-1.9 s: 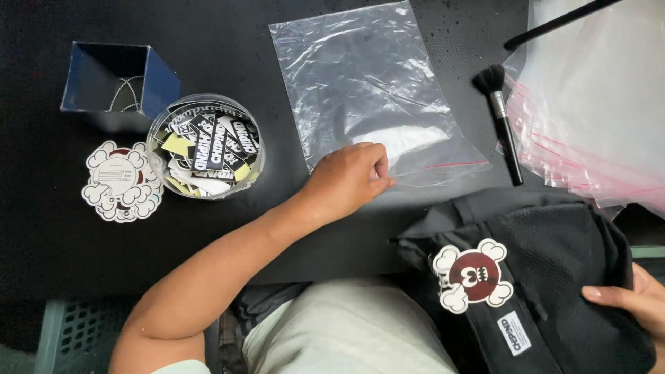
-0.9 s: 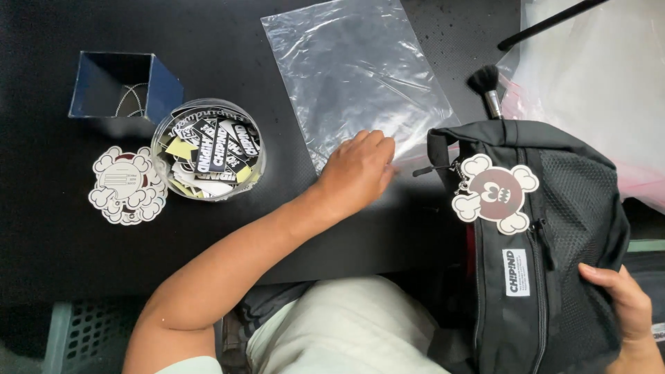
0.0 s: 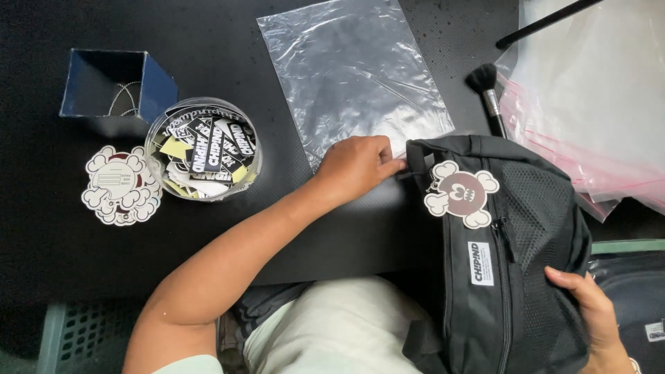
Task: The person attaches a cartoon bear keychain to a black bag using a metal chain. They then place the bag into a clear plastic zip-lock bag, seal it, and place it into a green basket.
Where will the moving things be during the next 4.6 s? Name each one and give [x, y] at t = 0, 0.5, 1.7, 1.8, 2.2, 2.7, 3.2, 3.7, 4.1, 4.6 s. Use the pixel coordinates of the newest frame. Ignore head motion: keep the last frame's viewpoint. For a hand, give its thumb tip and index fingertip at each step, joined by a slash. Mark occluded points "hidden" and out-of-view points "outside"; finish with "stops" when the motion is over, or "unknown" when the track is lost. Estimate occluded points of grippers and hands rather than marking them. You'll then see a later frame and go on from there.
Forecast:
black zippered pouch with cartoon tag: [504, 249] [513, 251] [416, 234] [412, 220] [399, 192] [391, 170] [375, 156] [367, 143] [362, 108] [371, 152]
clear zip-lock bag with red seal: [353, 88] [356, 92] [360, 85] [360, 85] [354, 88] [353, 85] [352, 85] [351, 93] [353, 89] [365, 122]
left hand: [402, 166]/[382, 167] [384, 174]/[382, 171] [404, 156]/[402, 153] [404, 156]/[407, 158] [394, 154]/[404, 164] [392, 160]/[402, 168] [403, 146]/[405, 158] [424, 147]/[426, 143] [420, 149]/[428, 153] [348, 218]/[339, 204]
right hand: [552, 273]/[559, 265] [564, 286]/[561, 278] [459, 227]/[452, 218] [458, 212]/[452, 210] [452, 206]/[460, 182] [452, 224]/[455, 201] [433, 200]/[433, 187] [427, 187]/[424, 178] [418, 154]/[419, 157] [415, 232]/[419, 211]

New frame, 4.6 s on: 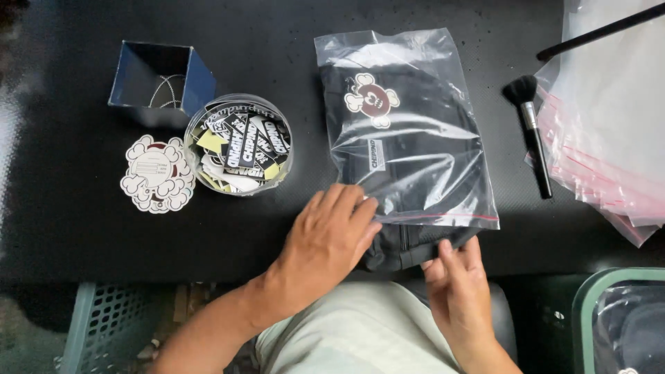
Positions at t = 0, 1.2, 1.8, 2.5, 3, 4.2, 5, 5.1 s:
black zippered pouch with cartoon tag: [403, 159] [406, 139] [398, 133] [409, 132] stops
left hand: [378, 224]/[371, 210] [353, 226]/[357, 220] [347, 216]/[356, 212] [363, 226]/[374, 219] [373, 231]/[375, 217] [371, 224]/[373, 222] [379, 222]/[375, 229] [383, 220]/[376, 227]
right hand: [443, 244]/[448, 223] [404, 227]/[390, 237] [413, 215]/[414, 223] [427, 229]/[397, 243] [426, 230]/[399, 237] [243, 149]/[249, 147] [267, 151]/[265, 147] [270, 144]/[267, 139]

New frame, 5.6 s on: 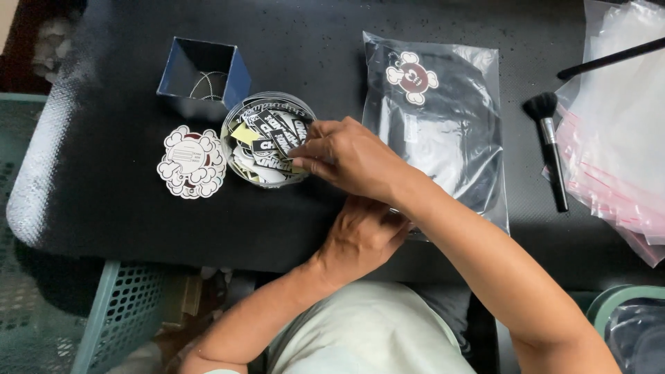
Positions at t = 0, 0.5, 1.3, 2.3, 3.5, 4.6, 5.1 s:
black rectangular CHIPIND sticker: [285, 158] [278, 153] [472, 255] [436, 155] [432, 157] stops
left hand: [407, 215]/[395, 225] [408, 215]/[399, 226] [417, 184]/[416, 180] [362, 219]/[358, 193] [348, 226]/[354, 242] [348, 228]/[351, 242] [477, 249]/[468, 252]
right hand: [294, 162]/[293, 159] [303, 158]/[295, 152] [510, 286]/[518, 287] [506, 229]/[533, 231] [507, 239]/[497, 246] [498, 242]/[493, 249] [501, 240]/[494, 246]

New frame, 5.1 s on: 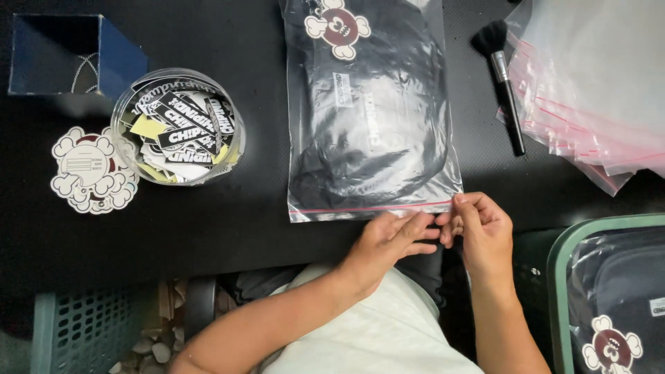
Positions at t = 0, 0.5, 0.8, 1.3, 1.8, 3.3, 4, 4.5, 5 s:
left hand: [428, 216]/[426, 215] [414, 200]/[426, 208] [413, 200]/[424, 209] [410, 202]/[422, 210] [418, 204]/[426, 227] [409, 205]/[418, 238] [407, 207]/[412, 246] [401, 210]/[405, 249] [389, 207]/[396, 249]
right hand: [460, 196]/[453, 203] [470, 193]/[456, 205] [457, 201]/[450, 206] [442, 202]/[439, 209] [441, 201]/[441, 207] [442, 203]/[442, 209] [422, 205]/[420, 229] [417, 204]/[414, 230] [406, 206]/[401, 235]

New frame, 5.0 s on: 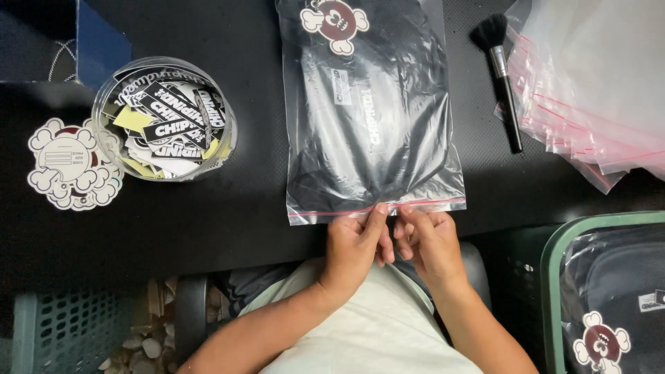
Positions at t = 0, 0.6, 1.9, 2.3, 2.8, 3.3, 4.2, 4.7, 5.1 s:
left hand: [385, 205]/[392, 247] [370, 207]/[376, 243] [349, 244]/[354, 212] [350, 237]/[364, 217] [339, 208]/[356, 196] [350, 222]/[360, 227] [347, 202]/[351, 239] [325, 208]/[340, 239] [293, 211]/[313, 226]
right hand: [402, 203]/[396, 233] [397, 202]/[397, 227] [381, 218]/[390, 254] [388, 199]/[377, 237] [378, 199]/[369, 233] [376, 200]/[370, 233] [386, 199]/[375, 228] [389, 199]/[381, 227] [375, 201]/[363, 233]

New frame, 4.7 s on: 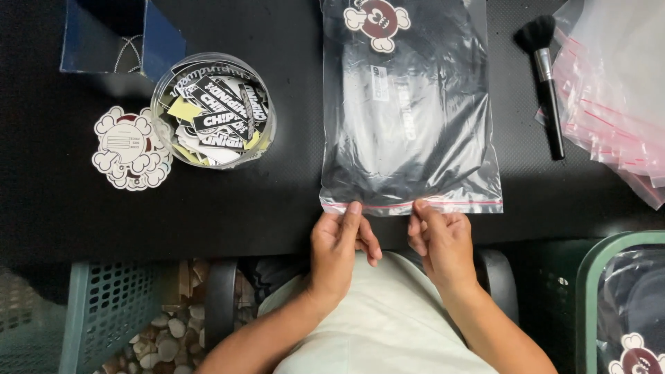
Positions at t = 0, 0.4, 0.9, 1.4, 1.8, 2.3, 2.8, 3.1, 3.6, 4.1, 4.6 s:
left hand: [356, 203]/[369, 235] [325, 204]/[342, 220] [327, 207]/[340, 213] [327, 204]/[331, 214] [337, 201]/[340, 204] [347, 196]/[342, 200] [341, 197]/[343, 202] [336, 199]/[339, 200] [335, 199]/[338, 199] [343, 208]/[347, 205] [363, 203]/[374, 227]
right hand: [419, 200]/[409, 226] [405, 200]/[391, 231] [402, 198]/[395, 224] [391, 202]/[385, 225] [389, 192]/[384, 221] [389, 193]/[384, 222] [392, 201]/[392, 229] [406, 197]/[394, 227] stops

